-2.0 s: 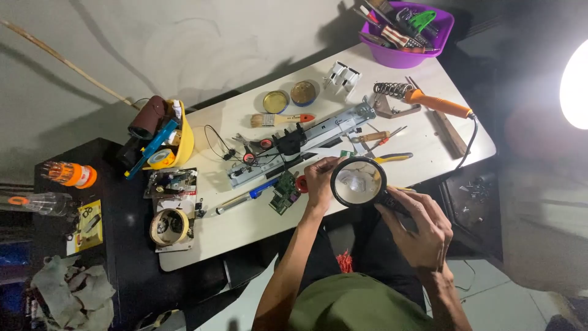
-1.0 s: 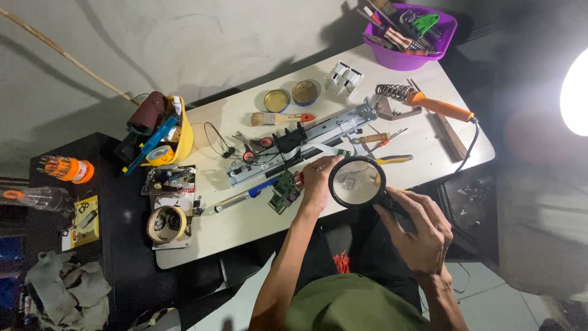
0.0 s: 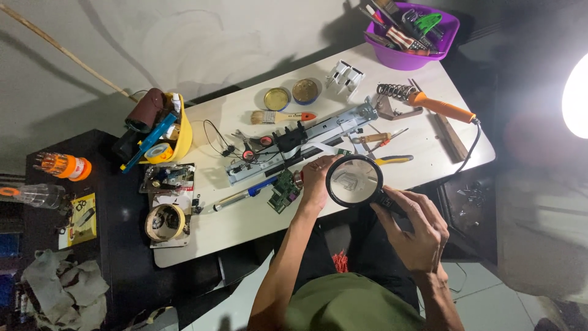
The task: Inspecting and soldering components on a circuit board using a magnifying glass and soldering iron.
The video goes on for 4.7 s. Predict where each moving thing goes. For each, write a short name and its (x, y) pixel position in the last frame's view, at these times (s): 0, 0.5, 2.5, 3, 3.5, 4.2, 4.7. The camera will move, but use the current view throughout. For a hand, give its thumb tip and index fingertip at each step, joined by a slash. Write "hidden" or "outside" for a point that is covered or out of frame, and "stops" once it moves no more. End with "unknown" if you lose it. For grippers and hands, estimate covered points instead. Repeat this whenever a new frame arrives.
black magnifying glass: (354, 181) (355, 180) (566, 250) stops
small green circuit board with ribbon cable: (342, 153) (343, 152) (353, 168) stops
left hand: (341, 159)/(341, 157) (341, 157)/(341, 161) (352, 166)/(351, 170) (352, 167)/(350, 170) (354, 168)/(342, 166) (348, 168)/(346, 171) (348, 169)/(344, 170)

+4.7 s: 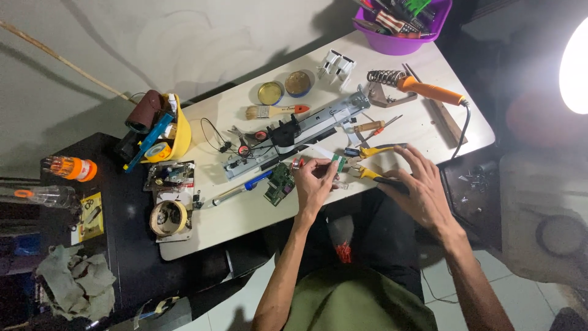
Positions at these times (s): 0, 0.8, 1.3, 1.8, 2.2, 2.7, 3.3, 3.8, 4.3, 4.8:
left hand: (335, 162)/(332, 164) (337, 162)/(333, 163) (335, 162)/(329, 160) (333, 166)/(330, 164) (335, 164)/(330, 163) (335, 178)/(323, 169) (279, 176)/(275, 170) (299, 173)/(287, 161) (281, 179)/(274, 167) (249, 195)/(239, 185)
right hand: (379, 187)/(386, 175) (376, 187)/(384, 174) (376, 188)/(385, 168) (376, 188)/(385, 174) (375, 188)/(385, 173) (374, 187)/(385, 170) (382, 178)/(397, 149) (406, 130)/(437, 103) (422, 94)/(438, 76) (421, 101)/(427, 90)

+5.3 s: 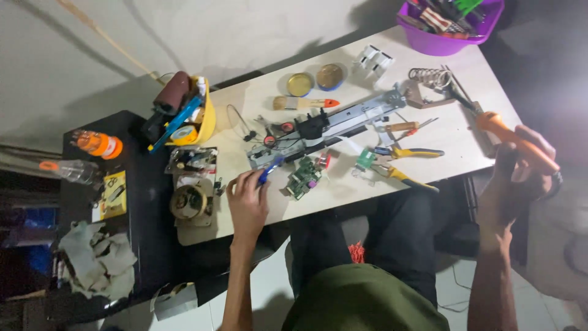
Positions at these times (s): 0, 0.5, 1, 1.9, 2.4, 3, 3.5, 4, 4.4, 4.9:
orange soldering iron: (500, 131) (500, 190) (498, 194) (439, 189) (425, 186) (422, 185) (422, 185) (424, 186) (448, 193) (511, 130)
blue and silver desoldering pump: (263, 176) (297, 172) (335, 165) (353, 90) (374, 88) (369, 98) (367, 97) (373, 98) (352, 81) (341, 163)
left hand: (268, 182)/(265, 172) (276, 162)/(304, 181) (328, 150)/(343, 164) (351, 78)/(358, 62) (376, 80)/(382, 65) (370, 92)/(373, 74) (369, 93)/(371, 75) (376, 98)/(378, 82) (366, 84)/(369, 63) (357, 171)/(359, 160)
right hand: (510, 141)/(519, 138) (515, 208)/(519, 197) (515, 211)/(518, 201) (447, 189)/(444, 180) (424, 181)/(434, 178) (419, 181)/(428, 178) (420, 183)/(429, 179) (420, 181)/(428, 178) (452, 190)/(458, 189) (519, 129)/(517, 126)

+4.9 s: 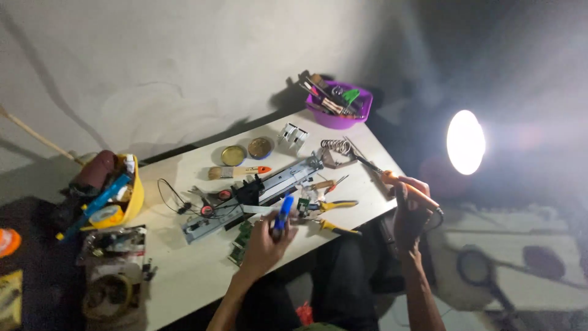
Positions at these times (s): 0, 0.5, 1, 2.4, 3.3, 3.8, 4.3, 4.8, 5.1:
orange soldering iron: (397, 182) (374, 147) (358, 134) (358, 160) stops
blue and silver desoldering pump: (280, 223) (299, 308) (290, 299) (224, 250) (290, 224) (285, 221) stops
left hand: (296, 229)/(296, 219) (316, 315)/(315, 304) (307, 304)/(307, 294) (246, 244)/(241, 242) (307, 220)/(298, 238) (301, 215)/(295, 233) (300, 220)/(295, 233) (301, 222)/(294, 224) (301, 222)/(294, 224)
right hand: (401, 181)/(400, 179) (372, 146)/(372, 149) (362, 124)/(357, 138) (305, 207)/(299, 188) (306, 232)/(305, 237) (324, 231)/(333, 196) (330, 233)/(337, 195) stops

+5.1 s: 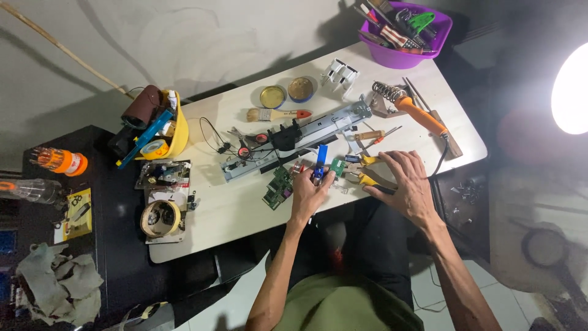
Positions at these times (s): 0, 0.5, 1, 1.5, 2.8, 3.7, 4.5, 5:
blue and silver desoldering pump: (318, 174) (317, 173) (318, 170) (319, 170) (316, 172) (315, 173) (298, 165) (308, 95)
left hand: (335, 175)/(327, 176) (336, 173)/(329, 175) (335, 165)/(329, 173) (335, 168)/(327, 174) (334, 168)/(327, 169) (334, 171)/(327, 172) (304, 159)/(315, 149) (306, 93)/(319, 80)
right hand: (365, 191)/(379, 153) (363, 190)/(378, 153) (363, 190)/(375, 151) (363, 190)/(375, 153) (361, 188)/(373, 154) (362, 188)/(373, 154) (380, 154)/(415, 125) (408, 111)/(416, 101)

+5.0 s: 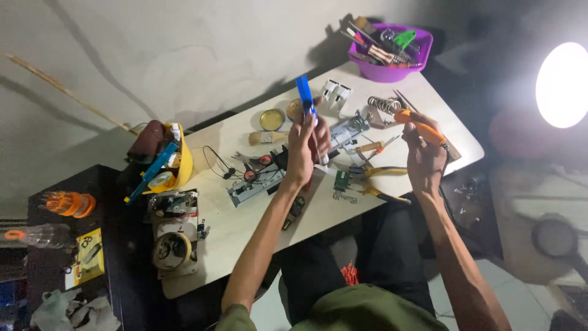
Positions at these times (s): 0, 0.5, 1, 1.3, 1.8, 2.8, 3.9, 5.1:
orange soldering iron: (412, 120) (430, 183) (408, 200) (402, 202) (395, 204) (389, 202) stops
blue and silver desoldering pump: (311, 116) (331, 110) (335, 114) (333, 120) (331, 126) stops
left hand: (309, 114)/(321, 101) (333, 111)/(341, 99) (337, 114)/(345, 100) (336, 122)/(342, 110) (335, 127)/(339, 115) (335, 128)/(338, 117) stops
right hand: (407, 122)/(413, 111) (434, 192)/(437, 178) (410, 196)/(415, 193) (401, 198)/(406, 197) (397, 202)/(404, 197) (388, 200)/(392, 196) stops

